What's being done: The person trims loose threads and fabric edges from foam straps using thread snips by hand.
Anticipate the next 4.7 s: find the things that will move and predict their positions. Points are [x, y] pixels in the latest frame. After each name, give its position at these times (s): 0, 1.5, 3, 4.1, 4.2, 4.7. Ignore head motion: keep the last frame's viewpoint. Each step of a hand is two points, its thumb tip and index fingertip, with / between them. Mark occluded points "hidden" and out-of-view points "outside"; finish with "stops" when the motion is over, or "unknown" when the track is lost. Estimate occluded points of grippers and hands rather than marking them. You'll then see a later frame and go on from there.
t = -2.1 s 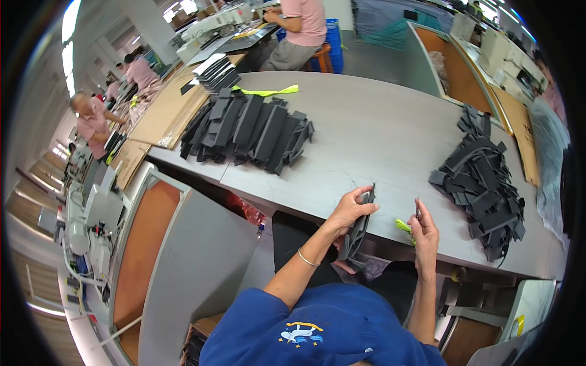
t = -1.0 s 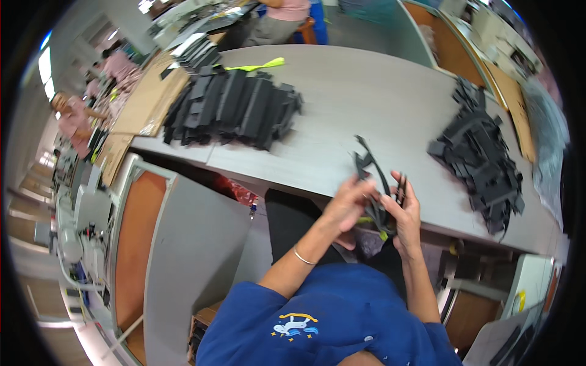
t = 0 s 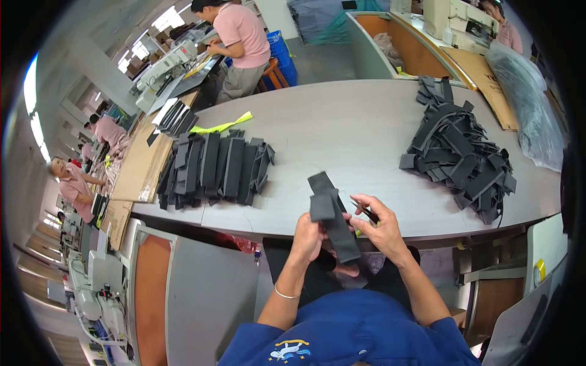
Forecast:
black foam strap: [333, 218] [316, 215] [331, 226] [311, 216] [313, 216] [302, 213]
thread snips with neon yellow ribbon: [365, 211] [344, 204] [341, 205] [341, 228] [335, 227] [348, 238]
left hand: [319, 203]/[335, 203] [298, 198]/[318, 207] [313, 206]/[330, 209] [294, 196]/[312, 194] [297, 196]/[314, 196] [289, 195]/[301, 196]
right hand: [352, 218]/[355, 195] [342, 208]/[340, 198] [343, 207]/[339, 201] [332, 240]/[329, 223] [329, 234]/[329, 222] [353, 234]/[362, 240]

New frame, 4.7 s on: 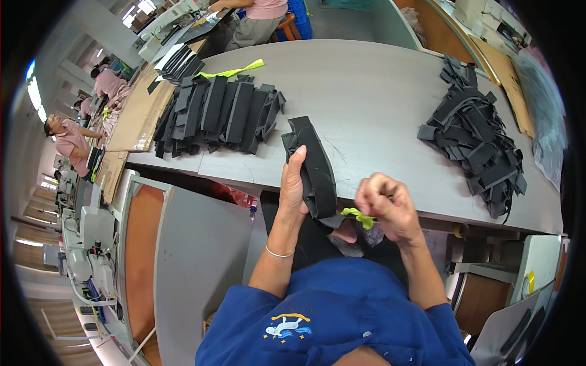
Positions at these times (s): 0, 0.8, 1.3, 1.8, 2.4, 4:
black foam strap: [314, 168] [307, 174] [304, 168] [346, 162] [354, 158] [333, 148]
thread snips with neon yellow ribbon: [364, 199] [327, 190] [362, 180] [371, 179] [374, 178] [373, 172]
left hand: [302, 147]/[314, 150] [288, 146]/[302, 149] [281, 143]/[306, 151] [321, 151]/[313, 144] [353, 188]/[343, 154] [333, 173]/[326, 143]
right hand: [372, 196]/[378, 205] [324, 194]/[324, 185] [344, 182]/[344, 172] [359, 177]/[365, 190] [363, 174]/[366, 187] [363, 175]/[366, 160]

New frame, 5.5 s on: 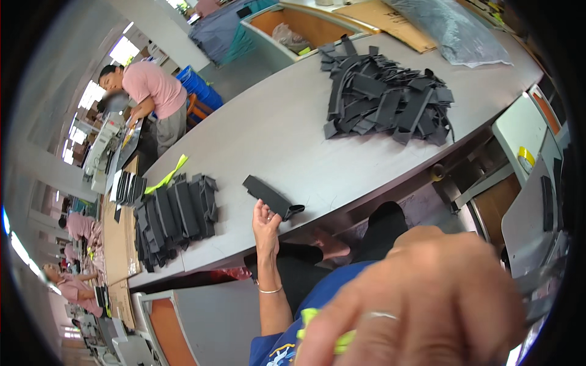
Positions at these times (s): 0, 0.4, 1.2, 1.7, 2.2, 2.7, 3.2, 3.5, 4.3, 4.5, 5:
black foam strap: [271, 197] [269, 203] [237, 209] [238, 210] [243, 212] [246, 209] [252, 202] [271, 207] [272, 216] stops
thread snips with neon yellow ribbon: hidden hidden [414, 304] [287, 213] [276, 224] [279, 230] [302, 205] [307, 181] [296, 204] [296, 213] [295, 215]
left hand: [279, 215]/[263, 196] [275, 213]/[262, 199] [253, 220]/[233, 205] [246, 222]/[232, 207] [255, 219]/[236, 208] [260, 220]/[240, 208] [273, 219]/[248, 200] [278, 221]/[266, 213] [267, 220]/[263, 215] [271, 221]/[267, 215] [272, 223]/[267, 215]
right hand: [502, 349]/outside [517, 337]/[482, 354] [441, 341]/[408, 356] [287, 232]/[274, 209] [279, 238]/[265, 221] [283, 234]/[270, 223] [290, 212]/[280, 204] [291, 192]/[293, 193] [296, 213]/[289, 200] [296, 219]/[288, 209] [297, 221]/[289, 211]

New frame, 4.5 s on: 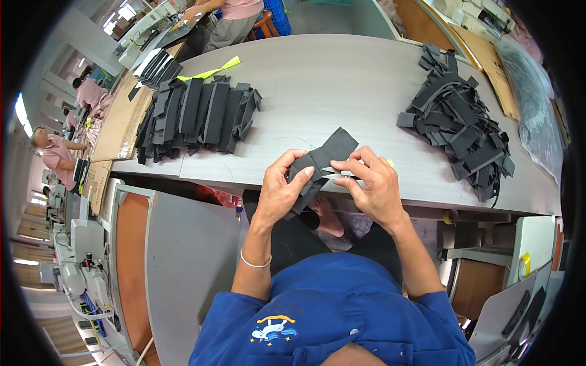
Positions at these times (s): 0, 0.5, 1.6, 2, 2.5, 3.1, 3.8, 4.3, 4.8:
black foam strap: [318, 166] [318, 167] [323, 138] [325, 137] [324, 144] [301, 156] stops
thread snips with neon yellow ribbon: [342, 175] [341, 177] [355, 167] [357, 167] [347, 188] [339, 192] [342, 170] stops
left hand: [311, 168]/[309, 161] [312, 171]/[309, 160] [321, 172]/[314, 170] [324, 177]/[318, 173] [314, 161]/[307, 139] [313, 158]/[300, 143] [319, 169]/[288, 136] [318, 171]/[285, 134] [318, 174]/[289, 143]
right hand: [338, 181]/[337, 167] [338, 183]/[337, 169] [336, 170]/[338, 144] [336, 169]/[337, 150] [348, 192]/[334, 176] [345, 193]/[336, 184] [345, 175]/[344, 167] stops

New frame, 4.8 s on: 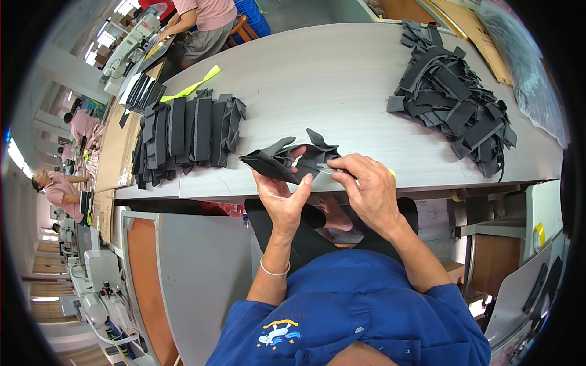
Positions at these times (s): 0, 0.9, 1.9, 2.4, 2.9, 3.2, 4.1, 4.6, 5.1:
black foam strap: [286, 161] [292, 162] [324, 186] [324, 193] [319, 197] [316, 208] [317, 210] [318, 218] [318, 207]
thread snips with neon yellow ribbon: [333, 169] [318, 167] [331, 153] [339, 141] [345, 149] [344, 162] [347, 160] [340, 178] [358, 153]
left hand: [310, 177]/[275, 150] [317, 181]/[284, 153] [318, 181]/[300, 148] [325, 178]/[317, 156] [322, 184]/[316, 157] [317, 196]/[318, 169] [321, 203]/[325, 185] [329, 204]/[335, 180] [323, 195]/[324, 164]
right hand: [335, 174]/[335, 166] [328, 170]/[325, 167] [337, 158]/[333, 147] [346, 142]/[342, 136] [351, 151]/[345, 142] [353, 158]/[346, 155] [348, 162]/[343, 156] [344, 174]/[339, 170] [352, 159]/[350, 148]

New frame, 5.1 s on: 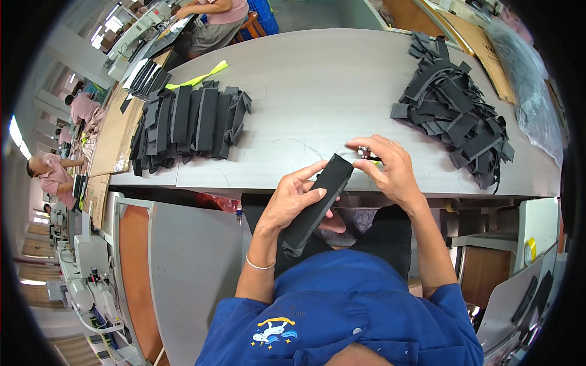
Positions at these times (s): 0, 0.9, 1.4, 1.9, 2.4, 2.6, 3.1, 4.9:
black foam strap: [319, 203] [314, 208] [317, 177] [314, 169] [318, 169] [317, 168] [319, 163] [319, 146]
thread snips with neon yellow ribbon: [363, 153] [340, 175] [323, 191] [320, 194] [323, 195] [322, 196] [324, 191] [341, 168]
left hand: [325, 192]/[328, 162] [322, 191]/[330, 177] [307, 163]/[312, 159] [309, 166]/[305, 158] [312, 165]/[313, 164] [314, 169]/[313, 163] [318, 166]/[311, 150] [319, 145]/[304, 125]
right hand: [356, 158]/[355, 147] [338, 178]/[339, 170] [327, 186]/[328, 181] [326, 190]/[323, 185] [328, 188]/[329, 186] [327, 190]/[330, 189] [329, 189]/[332, 186] [345, 173]/[345, 167]

